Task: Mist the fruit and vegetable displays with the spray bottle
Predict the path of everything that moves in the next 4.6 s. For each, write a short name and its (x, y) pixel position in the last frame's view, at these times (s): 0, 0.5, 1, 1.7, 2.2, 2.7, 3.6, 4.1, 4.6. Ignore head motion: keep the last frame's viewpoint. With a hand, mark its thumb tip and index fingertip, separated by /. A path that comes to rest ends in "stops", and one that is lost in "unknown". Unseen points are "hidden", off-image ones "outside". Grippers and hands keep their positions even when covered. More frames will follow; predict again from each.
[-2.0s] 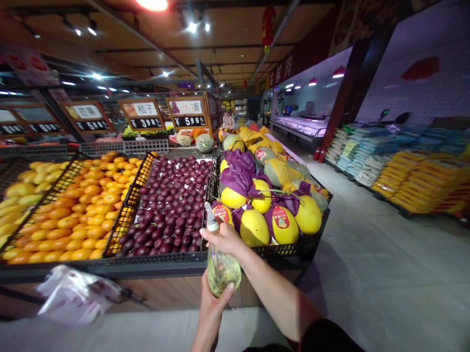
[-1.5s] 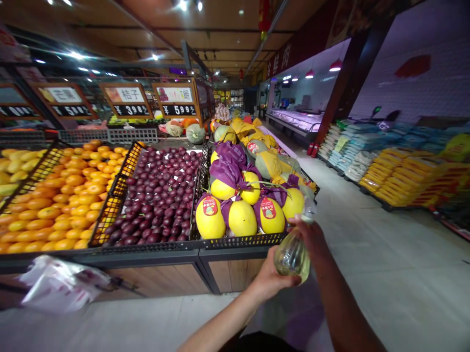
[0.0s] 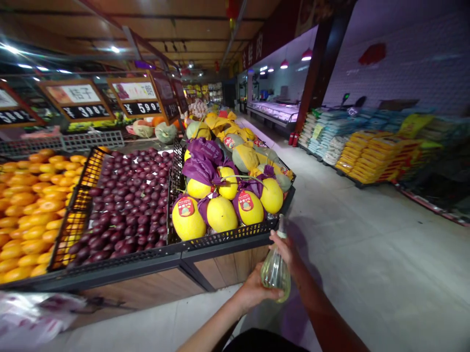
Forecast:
clear spray bottle with yellowish liquid: (276, 267) (289, 254) (224, 282) outside (20, 346) (131, 268) (29, 260) (102, 234) (74, 231)
left hand: (285, 299)/(276, 273) (304, 288)/(289, 256) (234, 333)/(222, 283) outside outside/(40, 344) (113, 305)/(137, 268) unknown
right hand: (269, 231)/(272, 234) (285, 220)/(285, 223) (214, 250)/(221, 241) unknown

